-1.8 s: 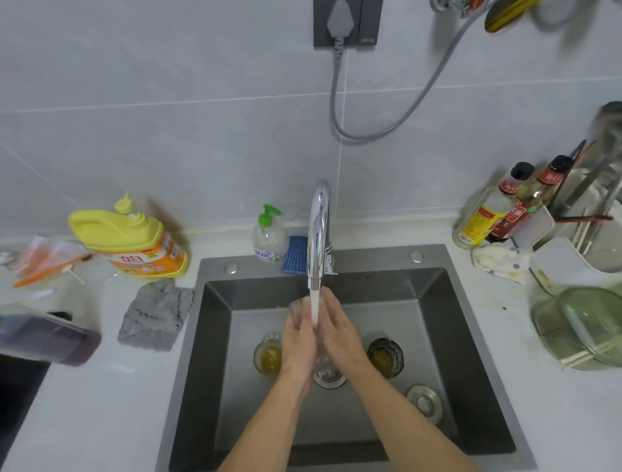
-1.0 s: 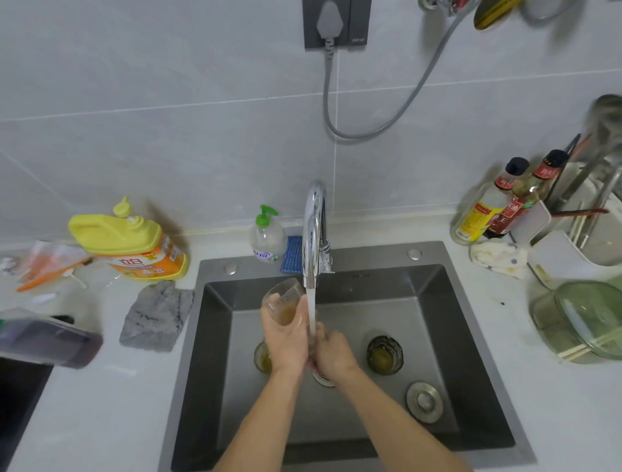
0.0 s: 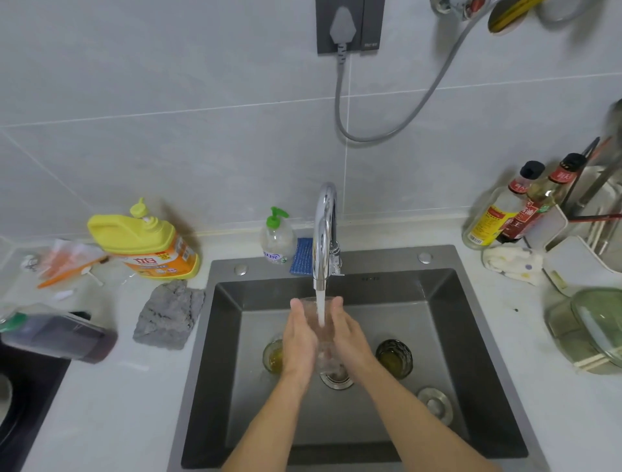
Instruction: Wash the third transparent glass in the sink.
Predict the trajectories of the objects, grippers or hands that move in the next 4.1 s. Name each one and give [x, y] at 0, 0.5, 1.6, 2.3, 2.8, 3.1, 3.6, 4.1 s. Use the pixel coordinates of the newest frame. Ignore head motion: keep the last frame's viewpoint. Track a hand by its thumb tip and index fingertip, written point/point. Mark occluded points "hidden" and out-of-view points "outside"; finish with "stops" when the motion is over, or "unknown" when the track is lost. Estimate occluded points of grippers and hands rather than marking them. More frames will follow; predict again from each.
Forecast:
clear ribbed footed glass: [322, 333] [319, 337] [312, 321] [315, 320] [322, 324] [316, 321] [316, 322] [316, 327]
left hand: [292, 298]/[320, 307] [290, 297]/[317, 316] [298, 310]/[313, 320] [311, 298]/[336, 321] [321, 305]/[339, 324] [312, 300]/[335, 322] [314, 302]/[335, 322] [309, 301]/[332, 316]
right hand: [332, 296]/[311, 307] [314, 314]/[320, 301] [321, 310]/[324, 351] [303, 328]/[308, 349] [312, 343]/[331, 352] [307, 327]/[308, 343] [308, 332]/[310, 352] [311, 354]/[313, 350]

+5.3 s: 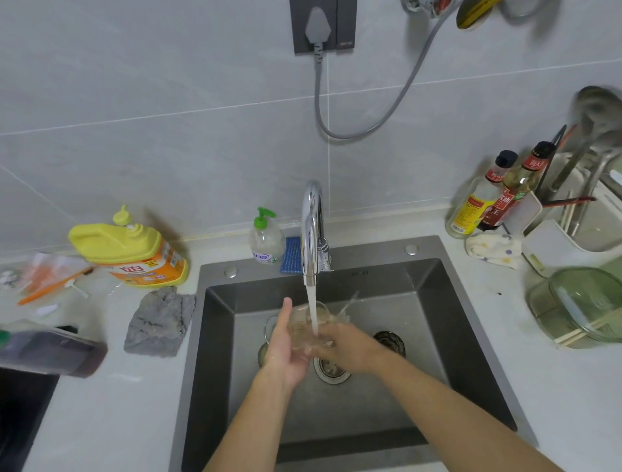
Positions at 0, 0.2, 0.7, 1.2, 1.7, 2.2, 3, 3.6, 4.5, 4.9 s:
clear ribbed footed glass: [304, 324] [310, 318] [305, 321] [310, 322] [303, 316] [305, 318] [307, 319] [307, 317] [320, 325] [325, 331]
left hand: [296, 299]/[323, 314] [306, 305]/[325, 313] [298, 301]/[324, 319] [305, 306]/[327, 319] [290, 302]/[324, 312] [293, 300]/[324, 320] [304, 299]/[330, 312] [300, 294]/[326, 307] [312, 303]/[337, 327] [305, 300]/[318, 322]
right hand: [298, 348]/[303, 350] [306, 317]/[306, 334] [297, 334]/[296, 354] [310, 346]/[324, 354] [304, 330]/[304, 347] [297, 334]/[304, 352] [308, 314]/[305, 334] [304, 321]/[301, 331] [307, 352]/[316, 302] [328, 288]/[321, 295]

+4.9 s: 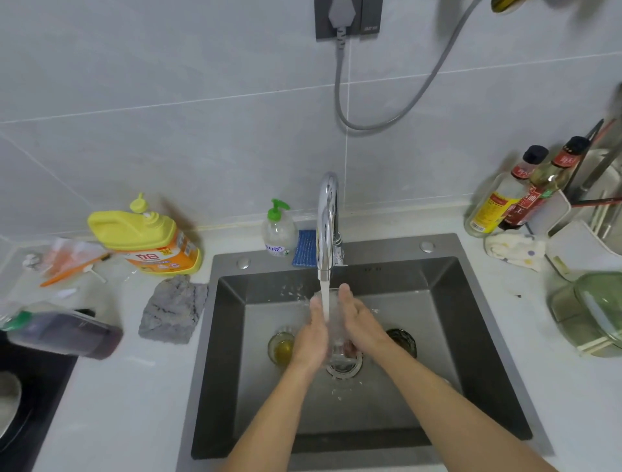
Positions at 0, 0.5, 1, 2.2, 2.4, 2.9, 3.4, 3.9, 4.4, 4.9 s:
clear ribbed footed glass: [336, 326] [321, 318] [326, 311] [327, 321] [325, 324] [329, 316] [326, 310] [331, 317] [330, 318] [326, 319]
left hand: [317, 294]/[329, 317] [293, 295]/[341, 308] [310, 289]/[332, 298] [324, 284]/[326, 302] [297, 293]/[340, 300] [291, 288]/[344, 303] [305, 288]/[349, 302] [316, 296]/[346, 311] [338, 290]/[333, 290] [309, 283]/[334, 288]
right hand: [341, 283]/[334, 290] [324, 318]/[323, 293] [318, 322]/[317, 299] [328, 304]/[346, 284] [333, 286]/[334, 277] [316, 329]/[339, 277] [337, 298]/[340, 277] [332, 298]/[343, 279] [352, 281]/[337, 278] [335, 283]/[331, 276]

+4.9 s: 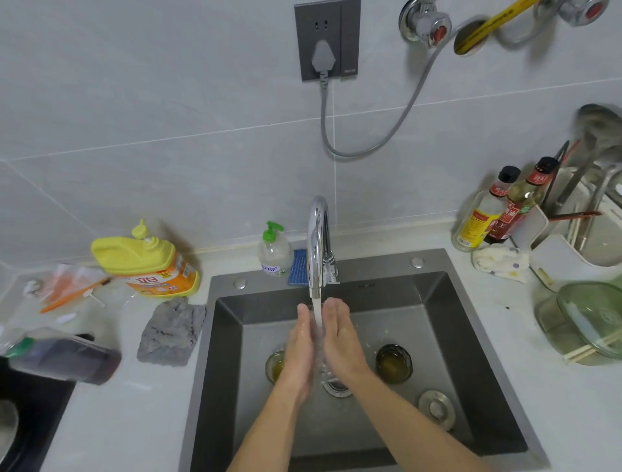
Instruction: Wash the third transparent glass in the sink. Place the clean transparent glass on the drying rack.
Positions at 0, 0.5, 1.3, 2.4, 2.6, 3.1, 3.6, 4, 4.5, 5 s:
clear ribbed footed glass: [320, 336] [312, 330] [320, 322] [312, 345] [316, 352] [333, 366] [400, 374] outside outside hidden
left hand: [302, 301]/[327, 305] [305, 297]/[325, 310] [311, 295]/[336, 304] [322, 318]/[319, 338] [317, 318]/[321, 341] [334, 324]/[344, 354] [427, 363]/[413, 357] outside/[601, 429] outside unknown
right hand: [327, 300]/[324, 294] [318, 306]/[316, 292] [345, 308]/[329, 300] [325, 297]/[327, 281] [319, 299]/[326, 280] [337, 333]/[331, 347] [420, 370]/[414, 350] outside outside unknown

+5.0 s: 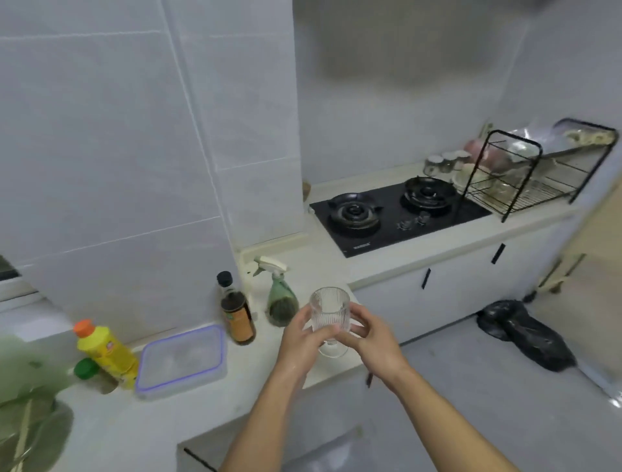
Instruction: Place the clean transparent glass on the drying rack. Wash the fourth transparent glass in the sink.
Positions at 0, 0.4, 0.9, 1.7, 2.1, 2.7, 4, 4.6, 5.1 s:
clear ribbed footed glass: [330, 316] [440, 282] [515, 250] [560, 212] [548, 209] [530, 207] [500, 197] [500, 197] hidden
left hand: [340, 331]/[329, 306] [482, 282]/[465, 261] [555, 237]/[536, 220] [586, 183]/[587, 178] [580, 176]/[577, 177] [561, 183]/[565, 175] [564, 180]/[545, 178] [560, 234]/[532, 237] [571, 344]/[543, 362]
right hand: [330, 331]/[338, 306] [477, 280]/[482, 260] [543, 241]/[553, 226] [589, 191]/[595, 187] [586, 171]/[586, 182] [562, 174]/[558, 183] [569, 180]/[557, 178] [558, 229]/[533, 223] [561, 323]/[527, 319]

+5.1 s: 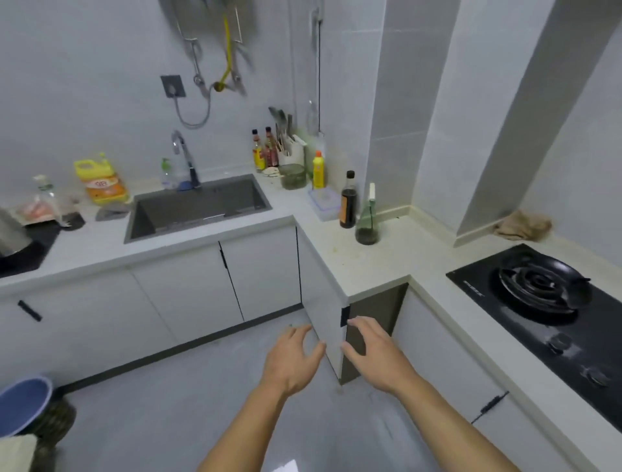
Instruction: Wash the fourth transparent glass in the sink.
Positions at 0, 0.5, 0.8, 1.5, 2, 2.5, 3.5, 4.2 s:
small clear glass cup: hidden hidden [179, 233] [179, 233] [179, 233] [178, 232] [184, 183] [186, 185]
chrome faucet handle: [195, 185] [195, 185] [195, 185] [195, 185] [195, 185] [194, 181] [192, 172] [189, 166]
left hand: [322, 338]/[311, 322] [259, 258]/[248, 253] [236, 228]/[225, 225] [194, 200]/[188, 199] [185, 211]/[180, 212] [189, 229]/[165, 230] [194, 182]/[184, 178] [187, 171]/[189, 185]
right hand: [343, 340]/[347, 320] [275, 258]/[278, 240] [253, 227]/[253, 213] [218, 197]/[221, 190] [206, 206]/[205, 203] [199, 226]/[201, 223] [193, 176]/[191, 175] [189, 169]/[184, 181]

